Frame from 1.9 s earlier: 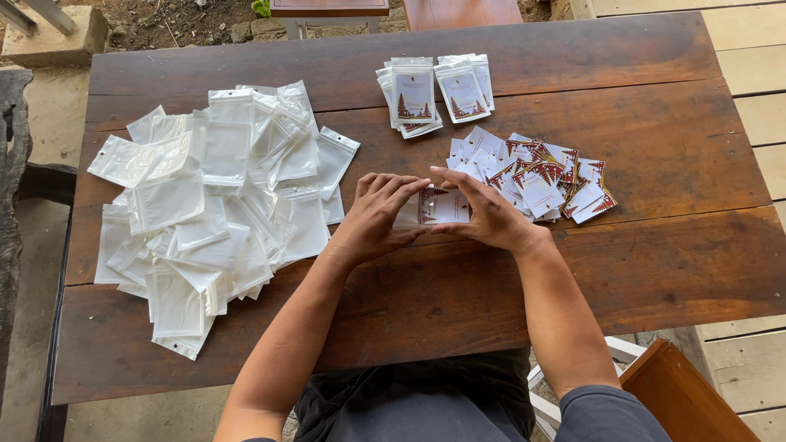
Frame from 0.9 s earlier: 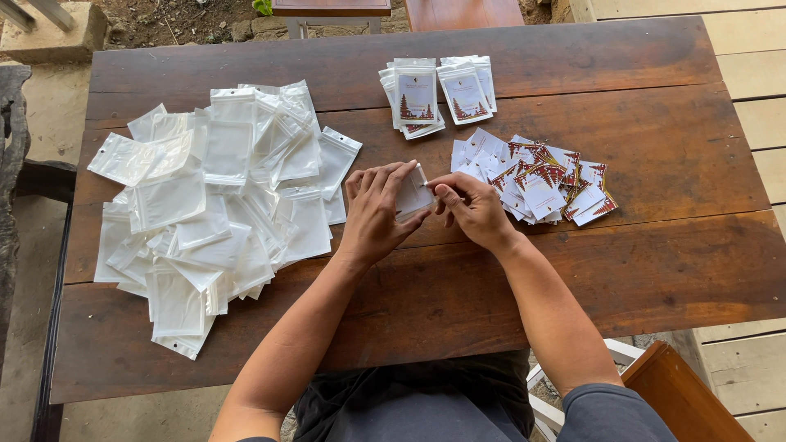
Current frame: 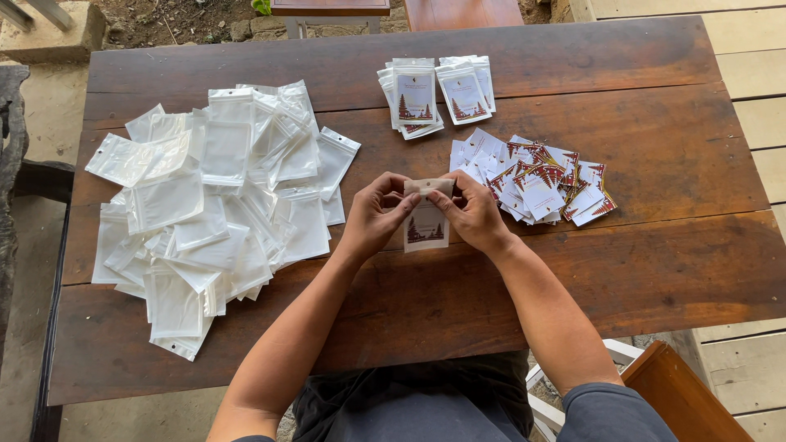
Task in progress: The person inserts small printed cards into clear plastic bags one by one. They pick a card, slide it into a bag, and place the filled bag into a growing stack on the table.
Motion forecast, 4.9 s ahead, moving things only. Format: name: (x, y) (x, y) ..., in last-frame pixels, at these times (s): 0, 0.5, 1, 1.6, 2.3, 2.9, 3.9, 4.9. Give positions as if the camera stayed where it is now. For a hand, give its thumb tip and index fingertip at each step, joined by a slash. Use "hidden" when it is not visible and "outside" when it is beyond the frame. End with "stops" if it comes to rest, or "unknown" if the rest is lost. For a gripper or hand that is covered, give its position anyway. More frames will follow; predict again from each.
clear plastic zip bag: (426, 215) (420, 213) (422, 208) (425, 217) (449, 170) (459, 86) (465, 86) (465, 86)
printed card with temple design: (426, 220) (420, 218) (422, 211) (425, 222) (449, 173) (459, 91) stops
clear plastic zip bag: (334, 161) (334, 161) (334, 161) (334, 161) (334, 161) (334, 161) (395, 171) (414, 191)
left hand: (421, 197)/(419, 190) (414, 191)/(409, 194) (411, 187)/(406, 186) (418, 196)/(416, 196) (396, 176)/(388, 181) (407, 191)/(408, 181) (406, 188)/(371, 141) (426, 215)/(415, 159)
right hand: (429, 192)/(431, 185) (436, 188)/(438, 193) (441, 185)/(441, 189) (435, 197)/(436, 195) (469, 166)/(469, 165) (423, 95)/(430, 90) (407, 185)/(411, 181) (532, 215)/(557, 180)

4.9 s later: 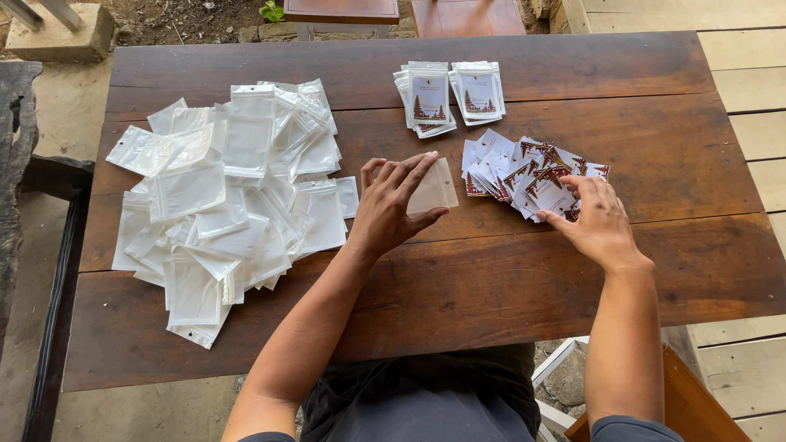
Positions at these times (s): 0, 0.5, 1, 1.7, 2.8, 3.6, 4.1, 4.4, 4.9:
clear plastic zip bag: (430, 187) (424, 191) (417, 188) (420, 194) (422, 205) (422, 203) (419, 193) (423, 190) (426, 198)
printed card with temple design: (553, 196) (521, 184) (467, 180) (471, 186) (457, 201) (451, 196) (440, 182) (428, 188) (429, 198)
left hand: (443, 209)/(435, 153) (438, 205)/(435, 158) (431, 205)/(427, 155) (432, 213)/(436, 159) (434, 221)/(441, 176) (436, 221)/(439, 168) (440, 207)/(430, 154) (441, 208)/(428, 156) (439, 214)/(435, 164)
right hand: (542, 213)/(565, 180) (517, 203)/(530, 161) (471, 194)/(469, 164) (473, 200)/(475, 171) (463, 213)/(457, 184) (454, 212)/(450, 173) (474, 187)/(467, 176) (461, 196)/(446, 182) (442, 209)/(434, 193)

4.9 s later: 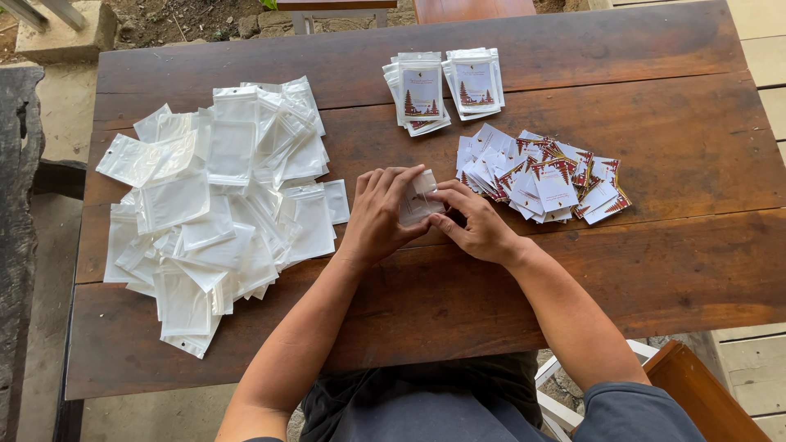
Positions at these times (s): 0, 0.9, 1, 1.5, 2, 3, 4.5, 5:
clear plastic zip bag: (418, 200) (436, 215) (436, 215) (438, 223) (435, 230) (436, 221) (438, 224) (434, 216)
printed card with temple design: (418, 203) (437, 221) (437, 221) (438, 229) (434, 235) (436, 227) (439, 229) (433, 223)
left hand: (430, 219)/(422, 167) (434, 206)/(433, 196) (434, 204)/(433, 196) (433, 204)/(431, 197) (433, 208)/(435, 201) (422, 194)/(429, 193) (432, 204)/(431, 199) (417, 188)/(420, 194)
right hand: (431, 215)/(423, 197) (443, 200)/(444, 197) (442, 201)/(444, 200) (445, 199)/(444, 198) (441, 202)/(441, 198) (457, 191)/(440, 182) (443, 204)/(443, 199) (461, 189)/(449, 194)

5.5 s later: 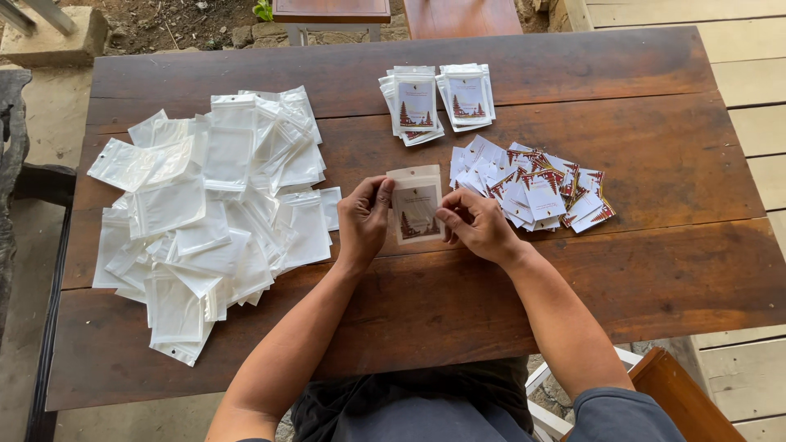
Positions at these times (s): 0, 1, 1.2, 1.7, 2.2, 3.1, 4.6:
clear plastic zip bag: (416, 205) (470, 98) stops
printed card with temple design: (416, 211) (472, 102) stops
clear plastic zip bag: (330, 209) (330, 209) (331, 210) (368, 163) (414, 189) (411, 200) (408, 208)
left hand: (390, 182)/(401, 182) (400, 202)/(400, 206) (397, 219)/(396, 220) (353, 182)/(350, 169) (387, 176)/(390, 171) (434, 215)/(402, 159) (421, 228)/(419, 182)
right hand: (441, 214)/(440, 210) (407, 135)/(410, 129) (336, 211)/(332, 185) (399, 175)/(399, 131) (433, 193)/(449, 154) (416, 213)/(424, 210) (423, 226)/(412, 209)

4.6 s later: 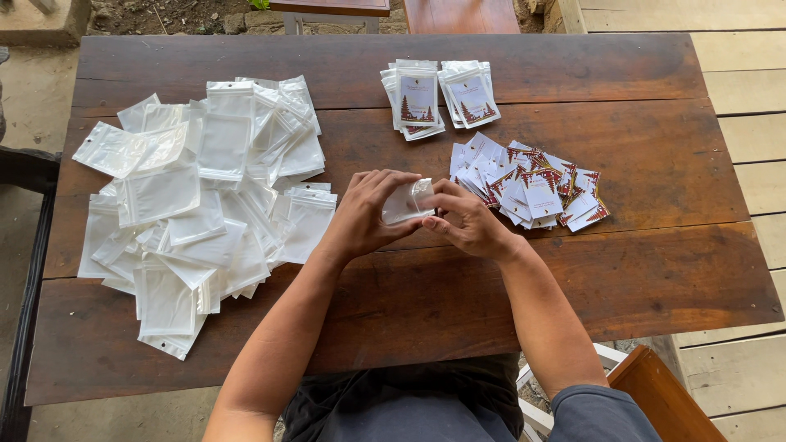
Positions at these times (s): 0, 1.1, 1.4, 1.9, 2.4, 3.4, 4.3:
printed card with temple design: (543, 196) (518, 175) (451, 190) (445, 204) (451, 208) stops
left hand: (421, 223)/(420, 177) (424, 221)/(424, 174) (419, 215)/(417, 168) (415, 226)/(418, 171) (417, 230)/(421, 174) (424, 238)/(427, 185) (426, 241)/(429, 186)
right hand: (423, 221)/(412, 204) (519, 195)/(524, 156) (458, 209)/(455, 171) (448, 225)/(446, 180) (447, 224)/(445, 184) (447, 224)/(442, 187) (449, 234)/(450, 173)

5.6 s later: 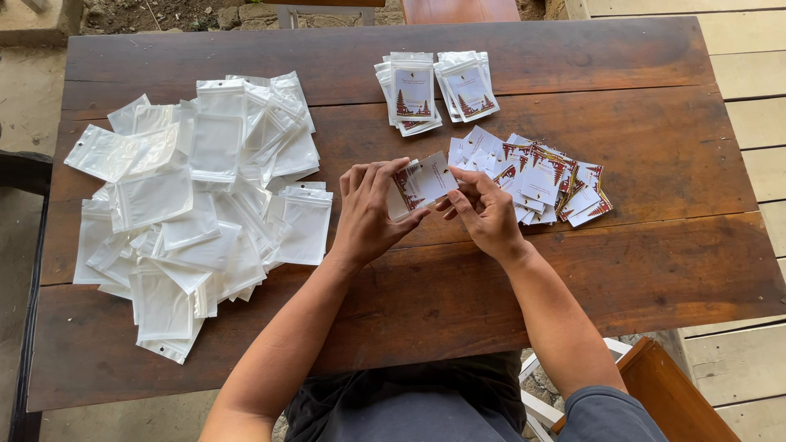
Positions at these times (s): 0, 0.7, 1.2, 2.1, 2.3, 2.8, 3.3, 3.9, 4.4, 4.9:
clear plastic zip bag: (400, 193) (412, 194) (414, 198) (420, 201) (421, 202) (431, 208) (415, 211) stops
printed card with temple design: (425, 182) (414, 194) (414, 200) (418, 204) (418, 205) (431, 215) (415, 219) stops
left hand: (425, 214)/(406, 159) (429, 218)/(413, 163) (431, 217)/(417, 162) (429, 215)/(418, 161) (430, 218)/(422, 160) (430, 204)/(422, 177) (412, 189)/(410, 187) (398, 177)/(405, 181) (414, 194)/(410, 187) (408, 186)/(403, 187)
right hand: (452, 194)/(447, 171) (439, 206)/(431, 183) (435, 211)/(430, 190) (428, 216)/(422, 196) (430, 214)/(421, 198) (450, 194)/(448, 190) (417, 189)/(417, 189) (429, 175)/(425, 182) (416, 187)/(416, 188) (424, 182)/(423, 188)

